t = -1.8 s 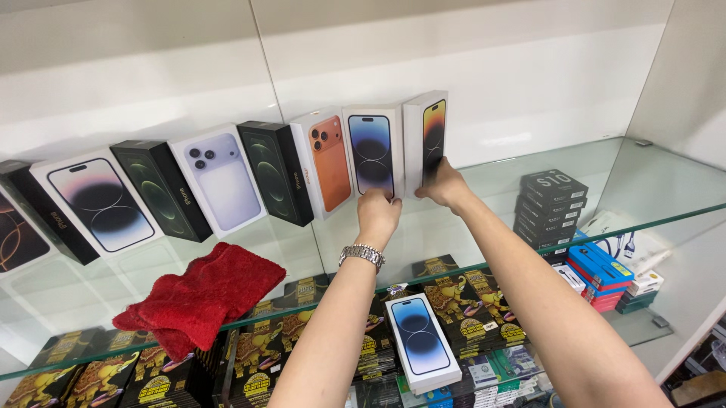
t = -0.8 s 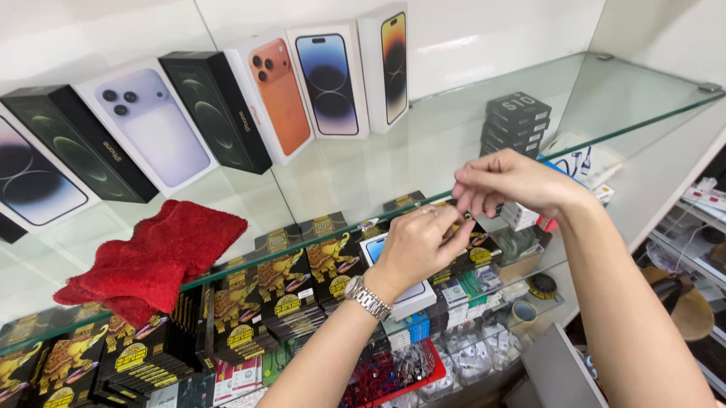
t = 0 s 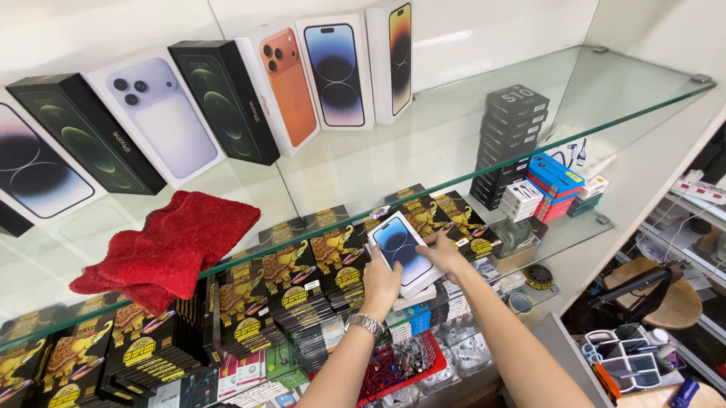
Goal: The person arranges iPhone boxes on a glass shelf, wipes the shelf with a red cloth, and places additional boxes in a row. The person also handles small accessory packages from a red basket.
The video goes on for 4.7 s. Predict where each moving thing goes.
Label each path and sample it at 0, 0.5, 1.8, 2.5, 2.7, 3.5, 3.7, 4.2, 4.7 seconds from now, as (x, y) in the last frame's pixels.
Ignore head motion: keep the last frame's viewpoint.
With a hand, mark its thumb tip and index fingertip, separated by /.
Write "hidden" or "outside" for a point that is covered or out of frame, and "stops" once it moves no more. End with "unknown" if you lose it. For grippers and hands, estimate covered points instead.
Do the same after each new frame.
white iPhone box with bright blue screen picture: (402, 252) (565, 250) (444, 44) stops
white iPhone box with dark blue swirl picture: hidden (410, 264) (410, 264) (410, 264) (410, 264) (400, 270) (400, 267) (478, 241) (629, 131)
left hand: (398, 263)/(376, 244) (538, 265)/(536, 251) (416, 137)/(409, 135) (449, 126)/(435, 118) (503, 141)/(496, 137) (391, 274)/(374, 262) (393, 279)/(369, 257) (467, 259)/(470, 259) (608, 175)/(589, 155)
right hand: (417, 249)/(424, 241) (589, 265)/(572, 240) (455, 68)/(460, 54) (458, 102)/(477, 62) (479, 114)/(492, 90) (421, 260)/(423, 266) (414, 268)/(423, 263) (505, 261)/(491, 237) (647, 168)/(665, 131)

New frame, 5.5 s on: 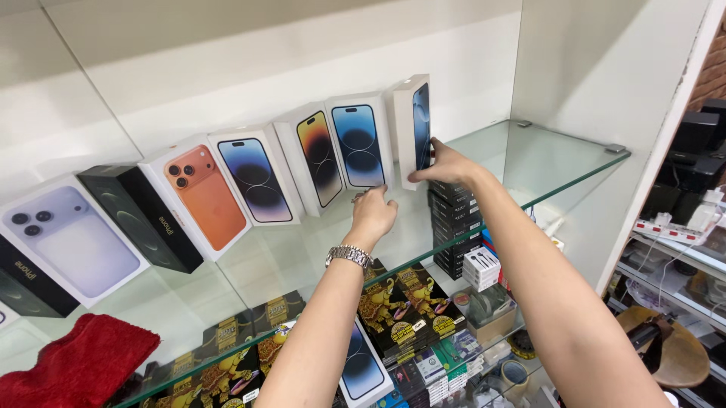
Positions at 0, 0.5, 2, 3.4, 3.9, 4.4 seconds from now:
white iPhone box with dark blue swirl picture: (413, 130) (398, 129) (404, 134) stops
white iPhone box with purple screen picture: (361, 363) (361, 363) (346, 367) (510, 134) (447, 115) (438, 116)
left hand: (394, 200)/(384, 184) (397, 209)/(384, 193) (354, 376)/(339, 365) (445, 208)/(439, 194) (434, 207)/(418, 188) (432, 208)/(416, 189)
right hand: (412, 181)/(431, 141) (399, 175)/(410, 146) (384, 373)/(398, 382) (528, 137)/(538, 121) (462, 149)/(474, 129) (450, 149)/(457, 129)

